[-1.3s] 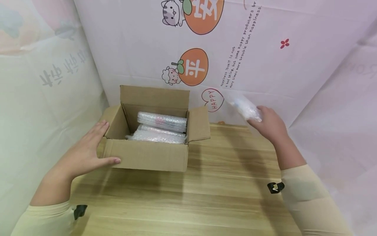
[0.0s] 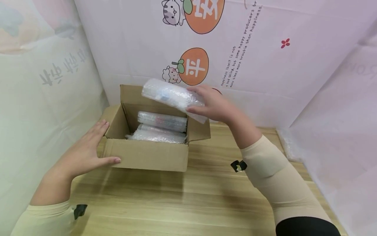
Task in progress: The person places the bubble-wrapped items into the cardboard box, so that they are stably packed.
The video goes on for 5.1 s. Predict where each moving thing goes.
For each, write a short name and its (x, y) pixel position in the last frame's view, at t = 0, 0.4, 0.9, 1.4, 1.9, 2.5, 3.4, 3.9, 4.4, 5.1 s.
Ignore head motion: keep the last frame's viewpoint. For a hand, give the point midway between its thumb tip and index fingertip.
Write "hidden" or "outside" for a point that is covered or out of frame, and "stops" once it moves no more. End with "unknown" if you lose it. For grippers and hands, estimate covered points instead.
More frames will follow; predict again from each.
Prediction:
bubble-wrapped white item with blue mark: (174, 98) (158, 109) (154, 117) (153, 123) stops
right hand: (190, 100) (174, 110) (170, 118) (168, 123) (169, 124) (192, 99) (273, 100) (292, 123) (295, 141) (295, 151)

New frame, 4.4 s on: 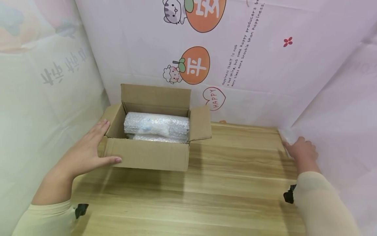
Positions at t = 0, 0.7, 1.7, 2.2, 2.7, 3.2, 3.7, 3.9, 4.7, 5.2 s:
flat bubble-wrapped white packet: (290, 143) (291, 144) (277, 135) (259, 122) (244, 106) (214, 99) (175, 110) (165, 119) (154, 130) (153, 130)
right hand: (297, 140) (297, 151) (287, 138) (273, 126) (260, 112) (233, 104) (195, 112) (185, 119) (169, 132) (164, 133)

